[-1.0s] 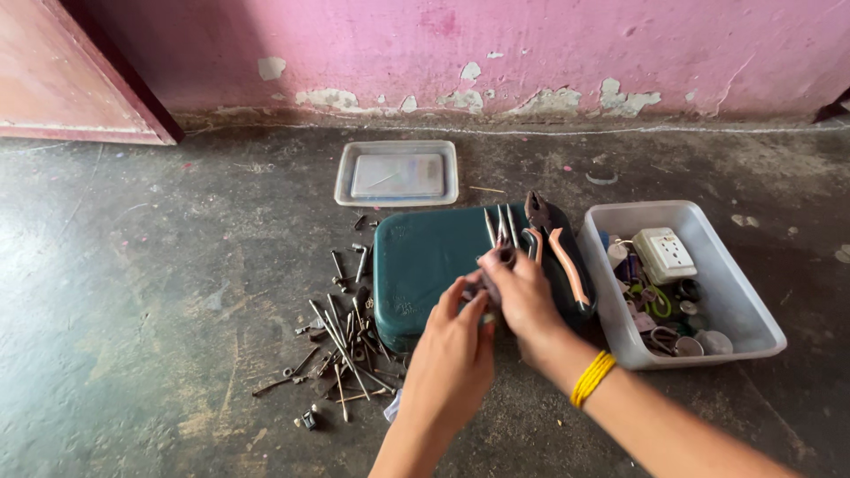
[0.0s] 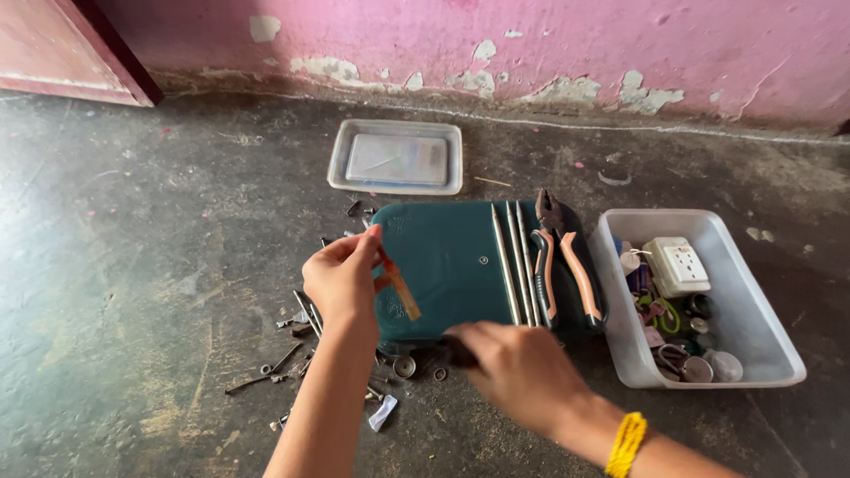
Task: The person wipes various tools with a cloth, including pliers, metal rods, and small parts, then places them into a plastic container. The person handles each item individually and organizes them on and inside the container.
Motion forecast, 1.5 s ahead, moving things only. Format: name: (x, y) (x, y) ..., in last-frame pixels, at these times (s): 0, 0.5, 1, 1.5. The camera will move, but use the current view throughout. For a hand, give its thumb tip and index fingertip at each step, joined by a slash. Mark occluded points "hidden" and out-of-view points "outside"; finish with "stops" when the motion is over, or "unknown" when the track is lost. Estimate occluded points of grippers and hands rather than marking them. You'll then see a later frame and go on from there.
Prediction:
small orange and red screwdriver: (398, 285) (471, 285) (491, 273) (491, 273)
dark purple cloth: (460, 351) (543, 271) (426, 301) (383, 315)
left hand: (380, 227)/(383, 240) (475, 248)/(445, 245) (302, 310)/(295, 308) (309, 342)/(298, 358)
right hand: (467, 357)/(450, 329) (536, 261)/(530, 256) (421, 317)/(413, 287) (390, 336)/(362, 303)

